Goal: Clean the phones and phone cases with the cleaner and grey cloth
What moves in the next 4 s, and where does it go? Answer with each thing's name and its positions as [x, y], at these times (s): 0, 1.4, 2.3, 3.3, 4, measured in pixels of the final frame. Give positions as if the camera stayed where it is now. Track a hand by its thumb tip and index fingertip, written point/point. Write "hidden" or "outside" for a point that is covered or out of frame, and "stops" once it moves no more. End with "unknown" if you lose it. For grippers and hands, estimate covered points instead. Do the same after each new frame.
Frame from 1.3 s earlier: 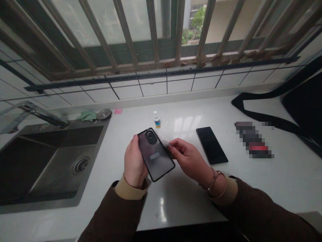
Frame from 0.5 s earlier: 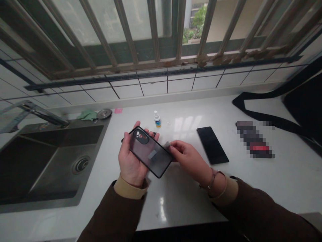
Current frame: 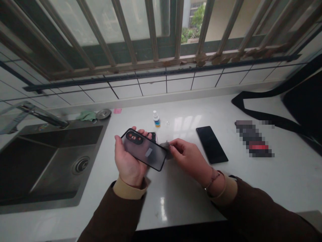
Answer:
translucent black-rimmed phone case: [144, 149] [137, 150] [154, 139] [169, 154] [155, 145]
grey cleaning cloth: [167, 149] [174, 136] [169, 158] [187, 132] [158, 160]
left hand: [116, 135]/[134, 130] [109, 149]/[128, 139] [165, 147]/[146, 135] [171, 152]/[174, 139] [143, 133]/[164, 137]
right hand: [169, 147]/[167, 149] [174, 138]/[175, 141] [165, 146]/[168, 150] [191, 127]/[189, 128] [162, 168]/[156, 170]

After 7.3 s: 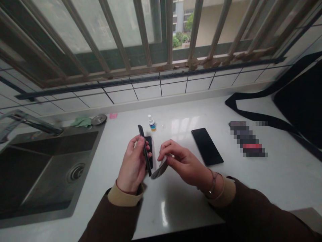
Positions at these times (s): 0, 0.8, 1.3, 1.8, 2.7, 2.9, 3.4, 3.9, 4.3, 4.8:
grey cleaning cloth: [160, 169] [171, 148] [188, 136] [201, 136] [190, 133] [188, 136] [187, 136] [183, 138] [183, 143] [177, 145]
grey-backed smartphone: [207, 146] [207, 146] [207, 146] [215, 148] [201, 145] [193, 149] [167, 146] [171, 150] [171, 152] [174, 154]
right hand: [162, 159]/[158, 163] [175, 142]/[170, 144] [190, 130]/[187, 131] [202, 131]/[202, 134] [192, 129]/[190, 130] [190, 129]/[189, 131] [189, 130]/[187, 130] [185, 132]/[182, 135] [184, 137]/[179, 142] unknown

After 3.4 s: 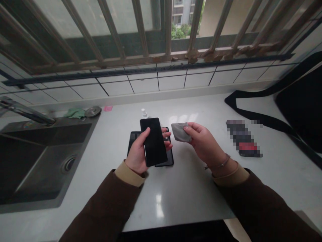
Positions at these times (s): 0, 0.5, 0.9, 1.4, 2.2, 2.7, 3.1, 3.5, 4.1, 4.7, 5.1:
grey cleaning cloth: [181, 132] [176, 135] [176, 139] [169, 141] [157, 145] [147, 160] [160, 135] [149, 161] [156, 142] [159, 152] [163, 164]
grey-backed smartphone: [154, 142] [156, 146] [156, 148] [161, 151] [160, 151] [154, 145] [163, 159] [154, 146] [158, 147] stops
left hand: [150, 127]/[164, 129] [156, 137]/[169, 135] [158, 140]/[170, 136] [151, 132]/[172, 137] [150, 135]/[166, 133] [144, 134]/[168, 139] [153, 135]/[167, 130] [146, 134]/[169, 138] [148, 135]/[161, 131] [152, 134]/[164, 131] [153, 135]/[171, 135]
right hand: [183, 126]/[182, 127] [179, 128]/[176, 132] [177, 133]/[173, 138] unknown

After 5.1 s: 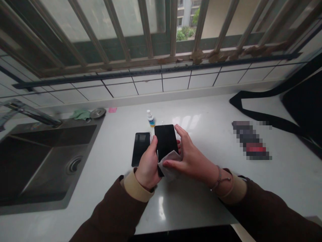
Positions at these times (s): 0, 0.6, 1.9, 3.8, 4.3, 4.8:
grey cleaning cloth: [170, 165] [176, 154] [185, 143] [193, 141] [186, 147] [171, 174]
grey-backed smartphone: [167, 148] [173, 158] [174, 164] [173, 172] [175, 176] [168, 158]
left hand: [158, 136]/[177, 136] [166, 139]/[180, 138] [168, 141]/[187, 157] [176, 147]/[185, 158] [177, 148]/[185, 157] [160, 138]/[180, 144]
right hand: [164, 164]/[175, 126] [171, 149]/[178, 123] [185, 130]/[181, 140] [180, 139]/[176, 138] [179, 141]/[181, 133] [171, 201]/[176, 167]

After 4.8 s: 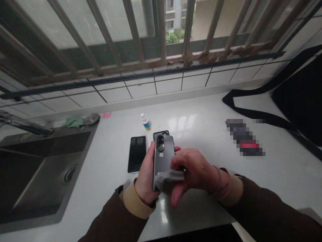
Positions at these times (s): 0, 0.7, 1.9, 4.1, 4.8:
grey cleaning cloth: [168, 178] [162, 170] [162, 161] [166, 147] [162, 154]
grey-backed smartphone: [164, 162] [161, 159] [158, 157] [169, 171] [161, 161]
left hand: [155, 142]/[175, 146] [149, 140]/[168, 140] [145, 140]/[163, 140] [162, 143]/[175, 141] [151, 140]/[163, 136]
right hand: [168, 207]/[173, 170] [161, 170]/[165, 157] [168, 151]/[171, 149] [172, 153]/[162, 146] [168, 159]/[158, 157]

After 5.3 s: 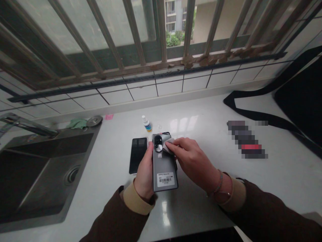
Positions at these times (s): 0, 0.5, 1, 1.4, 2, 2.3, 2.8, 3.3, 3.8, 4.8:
grey cleaning cloth: [169, 145] [165, 150] [171, 141] [172, 141] [163, 155] [157, 178] [172, 141] [164, 151] [173, 142] [159, 172]
grey-backed smartphone: [165, 163] [168, 167] [169, 168] [168, 170] [161, 163] [158, 160] [167, 168] [166, 167] [164, 166] [162, 160]
left hand: [154, 141]/[165, 137] [159, 143]/[172, 142] [162, 143]/[175, 144] [163, 145]/[176, 147] unknown
right hand: [174, 151]/[165, 146] [172, 156]/[163, 151] [175, 151]/[167, 144] [176, 150]/[166, 139] [168, 162]/[158, 156] [162, 179]/[153, 180] [176, 148]/[168, 140] [172, 155]/[161, 150] [177, 146]/[170, 139] [165, 172]/[154, 171]

